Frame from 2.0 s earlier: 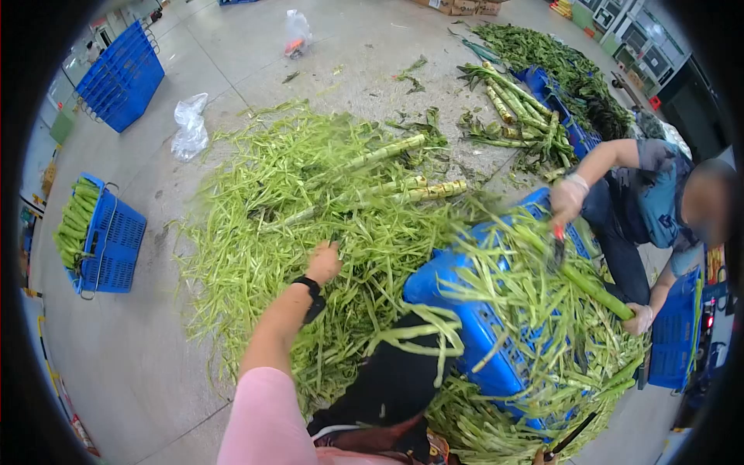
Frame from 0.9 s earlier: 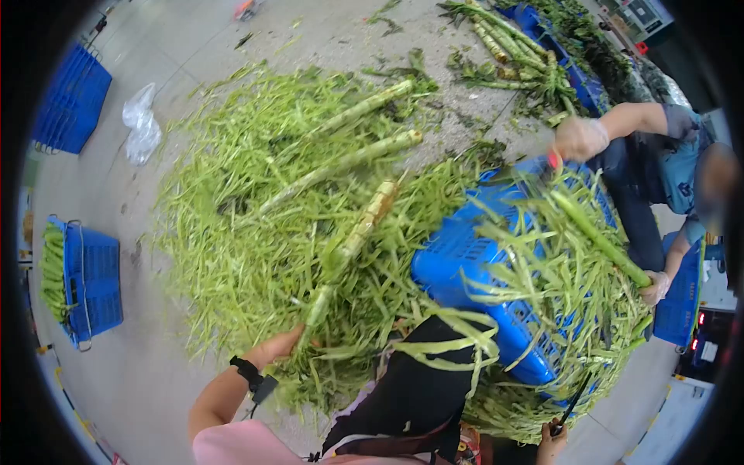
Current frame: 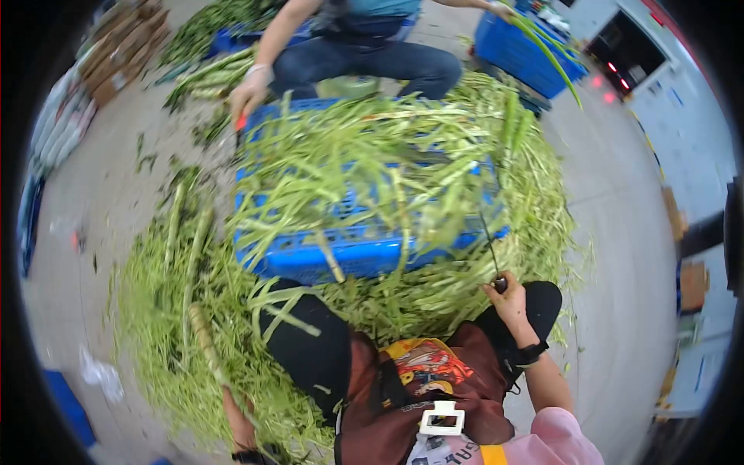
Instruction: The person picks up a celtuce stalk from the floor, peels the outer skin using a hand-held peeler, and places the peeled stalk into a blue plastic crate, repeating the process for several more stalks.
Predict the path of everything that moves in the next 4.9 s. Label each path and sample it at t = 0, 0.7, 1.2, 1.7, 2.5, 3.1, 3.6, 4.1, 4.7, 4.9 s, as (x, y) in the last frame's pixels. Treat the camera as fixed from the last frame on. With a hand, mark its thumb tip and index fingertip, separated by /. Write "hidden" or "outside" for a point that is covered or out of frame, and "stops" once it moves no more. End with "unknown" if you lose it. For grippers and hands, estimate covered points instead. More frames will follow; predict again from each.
black long-bladed peeler: (491, 250) (512, 258) (535, 236) (440, 310) (527, 220) (473, 271) (471, 258) (450, 286) (508, 218) (513, 221)
thick celtuce stalk with brown marks: (213, 355) (455, 279) (454, 280) (452, 280) (457, 291) (451, 288) (453, 282) (450, 278) (446, 284) (451, 284)
left hand: (221, 387)/(234, 386) (419, 327)/(423, 341) (435, 330)/(432, 332) (416, 319)/(425, 334) (430, 316)/(434, 341) (426, 306)/(438, 332) (427, 312)/(431, 324) (434, 308)/(436, 309) (420, 303)/(433, 324) (429, 303)/(436, 321)
right hand: (485, 288)/(497, 279) (519, 285)/(529, 272) (541, 274)/(556, 250) (483, 316)/(477, 296) (529, 261)/(535, 244) (505, 290)/(508, 270) (508, 276)/(510, 254) (490, 299)/(490, 277) (515, 261)/(518, 243) (524, 262)/(529, 244)

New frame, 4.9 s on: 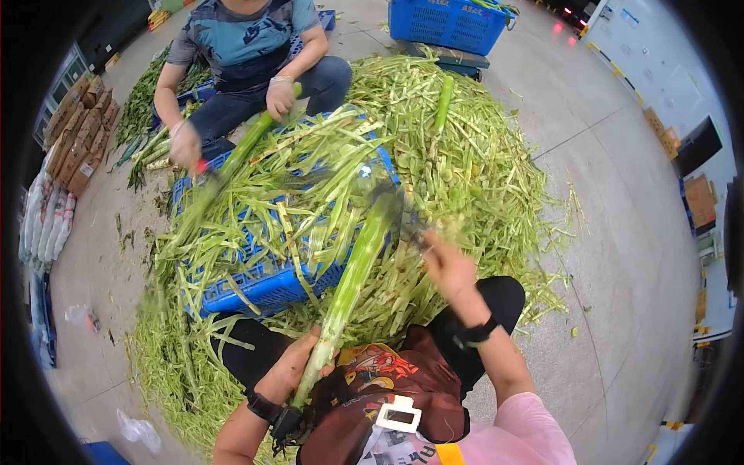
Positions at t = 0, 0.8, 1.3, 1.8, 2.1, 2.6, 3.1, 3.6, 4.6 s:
black long-bladed peeler: (401, 216) (453, 194) (447, 193) (447, 192) (391, 223) (376, 253) (462, 190) (454, 191) (442, 194)
right hand: (428, 257)/(428, 236) (452, 231)/(455, 214) (445, 234)/(451, 212) (449, 235)/(455, 219) (421, 261)/(419, 240) (413, 283)/(405, 263) (458, 230)/(463, 215) (450, 230)/(454, 214) (444, 232)/(452, 211)

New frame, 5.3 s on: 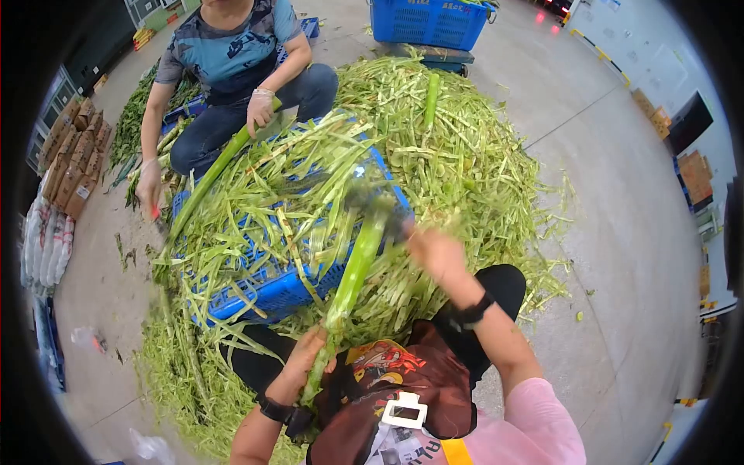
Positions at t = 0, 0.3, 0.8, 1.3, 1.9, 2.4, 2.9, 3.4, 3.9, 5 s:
black long-bladed peeler: (381, 214) (389, 214) (387, 207) (385, 201) (380, 202) (437, 208) (471, 234) (385, 313) (392, 299) (424, 275)
thick celtuce stalk with brown marks: (343, 302) (347, 307) (347, 305) (339, 298) (339, 300) (317, 287) (332, 175) (399, 142) (386, 134) (386, 134)
left hand: (322, 329)/(335, 333) (323, 345)/(349, 336) (322, 343)/(344, 337) (323, 341)/(312, 316) (320, 341)/(310, 315) (307, 321)/(308, 326) (355, 155)/(360, 170) (274, 251)/(280, 240) (184, 335)/(187, 318) (215, 389)/(204, 390)
right hand: (413, 249)/(411, 228) (419, 245)/(420, 222) (416, 240)/(418, 222) (411, 229)/(414, 234) (404, 227)/(411, 235) (440, 231)/(433, 245) (471, 261)/(467, 272) (408, 334)/(408, 323) (427, 312)/(430, 311) (449, 290)/(458, 272)

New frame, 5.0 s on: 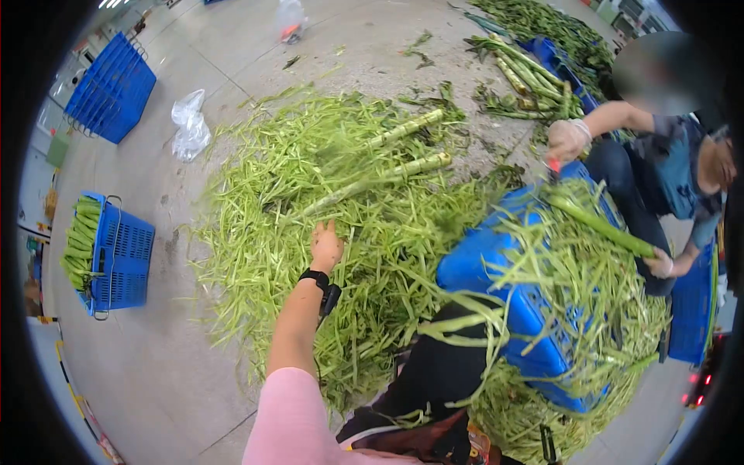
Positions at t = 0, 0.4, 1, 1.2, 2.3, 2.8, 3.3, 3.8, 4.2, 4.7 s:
black long-bladed peeler: (548, 444) (545, 439) (541, 433) (539, 430) (587, 440) (578, 419) (603, 422) (606, 420) (612, 430) (609, 432)
long pale celtuce stalk: (363, 185) (363, 211) (363, 243) (363, 251) (553, 408) (548, 412) (543, 418) stops

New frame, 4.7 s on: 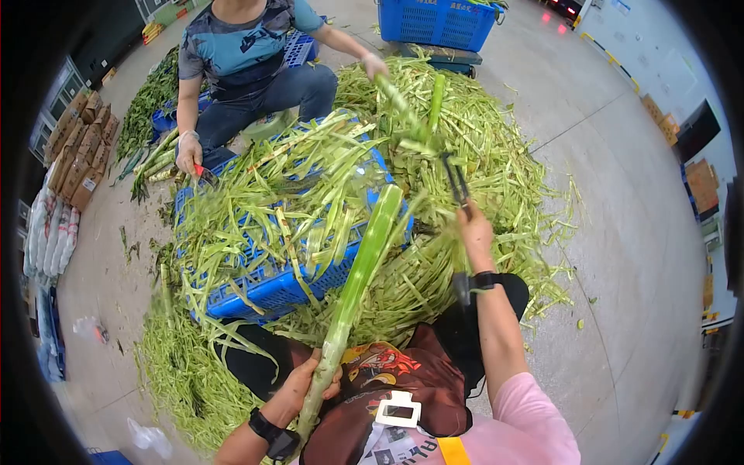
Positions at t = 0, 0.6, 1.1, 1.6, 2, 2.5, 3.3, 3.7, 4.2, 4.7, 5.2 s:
black long-bladed peeler: (456, 183) (389, 228) (440, 183) (443, 173) (387, 215) (417, 188) (363, 275) (390, 199) (398, 210) (349, 301) (385, 233)
left hand: (315, 348)/(339, 361) (326, 348)/(345, 355) (324, 348)/(345, 352) (325, 346)/(345, 356) (318, 341)/(341, 357) (321, 343)/(335, 337) (320, 350)/(340, 359) stops
right hand: (453, 215)/(457, 202) (416, 268)/(417, 244) (444, 222)/(448, 207) (448, 213)/(452, 200) (413, 254)/(412, 237) (431, 230)/(432, 214) (405, 301)/(400, 280) (409, 241)/(412, 218) (432, 245)/(432, 224) (394, 311)/(386, 290) (414, 275)/(415, 254)

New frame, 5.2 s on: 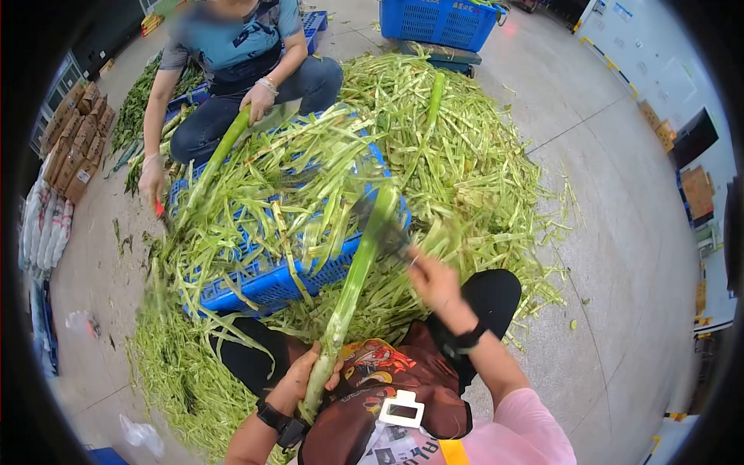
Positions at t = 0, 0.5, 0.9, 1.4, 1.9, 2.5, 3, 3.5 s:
black long-bladed peeler: (384, 229) (387, 211) (395, 200) (356, 246) (431, 182) (389, 205) (411, 220) (497, 177)
long pale celtuce stalk: (346, 302) (346, 310) (345, 307) (340, 307) (333, 296) (337, 300) (318, 261) (366, 298)
left hand: (312, 340)/(339, 352) (313, 341)/(338, 352) (311, 347)/(331, 346) (306, 348)/(339, 352) (317, 355)/(304, 330) (320, 357)/(304, 328) (310, 344)/(290, 297) (242, 361)/(225, 330)
right hand: (412, 272)/(413, 251) (419, 252)/(419, 231) (425, 238)/(426, 216) (402, 262)/(402, 239) (430, 217)/(439, 206) (406, 231)/(418, 234) (377, 273)/(385, 262) (458, 197)/(461, 194)

